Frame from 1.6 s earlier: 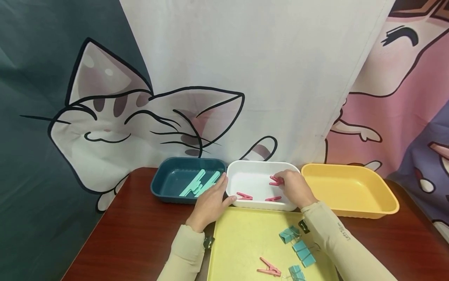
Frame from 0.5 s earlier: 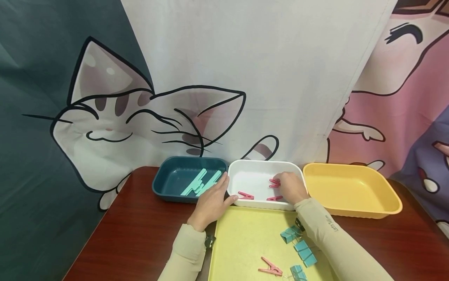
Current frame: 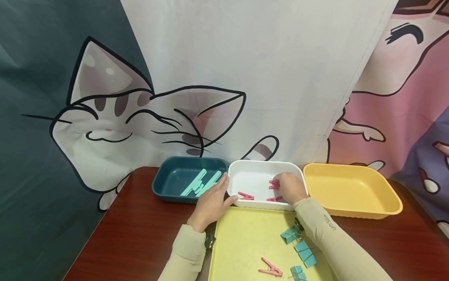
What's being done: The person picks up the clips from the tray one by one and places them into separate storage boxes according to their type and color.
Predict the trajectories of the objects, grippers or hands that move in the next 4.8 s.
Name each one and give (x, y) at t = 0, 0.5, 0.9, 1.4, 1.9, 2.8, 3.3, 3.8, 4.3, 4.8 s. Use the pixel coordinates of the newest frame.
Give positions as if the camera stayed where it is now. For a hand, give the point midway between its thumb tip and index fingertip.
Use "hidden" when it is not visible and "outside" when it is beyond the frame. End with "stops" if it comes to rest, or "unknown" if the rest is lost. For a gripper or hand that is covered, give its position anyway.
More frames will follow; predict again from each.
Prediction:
right hand: (278, 184) (278, 185) (279, 185) (279, 181) (278, 182) (275, 193) (274, 202) (272, 218) (268, 231) (266, 243)

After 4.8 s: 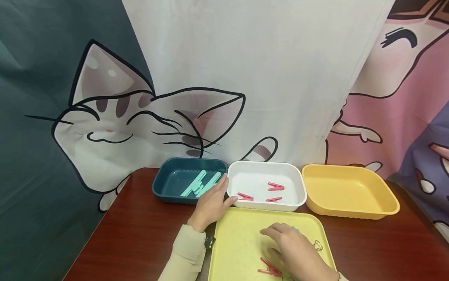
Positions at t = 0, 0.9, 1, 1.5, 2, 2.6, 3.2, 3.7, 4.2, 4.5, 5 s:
pink clothespin: (271, 269) (271, 269) (271, 269) (267, 268) (267, 268) (267, 267) (267, 263) (267, 254) (267, 247) (267, 241) (267, 232)
right hand: (265, 243) (262, 268) (263, 269) (267, 272) (268, 272) (267, 271) (266, 266) (266, 259) (263, 251) (263, 244) (264, 235)

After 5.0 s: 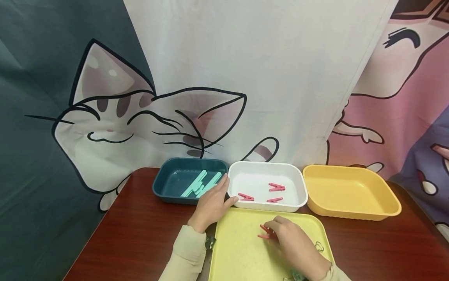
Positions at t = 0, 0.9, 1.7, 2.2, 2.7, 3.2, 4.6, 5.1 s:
pink clothespin: (268, 233) (267, 219) (266, 206) (265, 199) (260, 195) (256, 188) (250, 182) (249, 183)
right hand: (265, 236) (264, 220) (265, 208) (263, 200) (260, 196) (255, 190) (251, 184) (250, 185)

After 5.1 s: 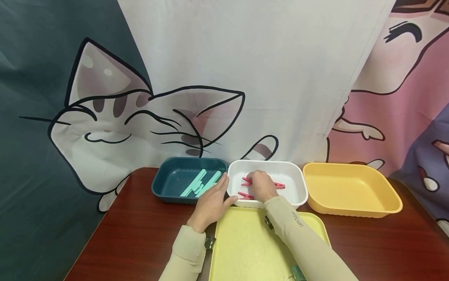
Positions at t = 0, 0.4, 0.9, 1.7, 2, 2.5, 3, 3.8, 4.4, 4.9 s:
right hand: (250, 184) (249, 185) (249, 187) (253, 178) (255, 176) (264, 176) (278, 181) (299, 206) (308, 229) (308, 253)

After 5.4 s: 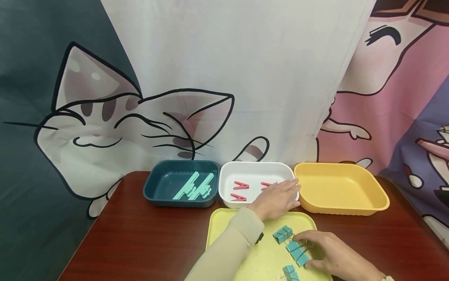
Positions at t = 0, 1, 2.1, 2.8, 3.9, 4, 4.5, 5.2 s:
large teal binder clip: (297, 254) (299, 255) (300, 255) (302, 247) (313, 226) (313, 224) (316, 213) (319, 198)
right hand: (297, 256) (298, 257) (299, 257) (302, 250) (315, 227) (316, 225) (319, 217) (322, 202)

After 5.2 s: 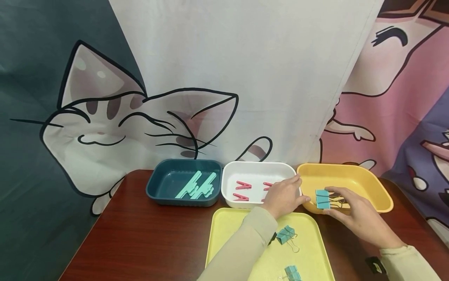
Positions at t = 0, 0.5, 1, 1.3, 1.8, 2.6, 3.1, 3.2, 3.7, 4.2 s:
large teal binder clip: (323, 199) (325, 195) (322, 193) (319, 192) (315, 193) (313, 195) stops
right hand: (325, 203) (327, 197) (324, 193) (322, 192) (318, 194) (316, 198) (316, 199) (316, 199) (315, 199) (317, 192)

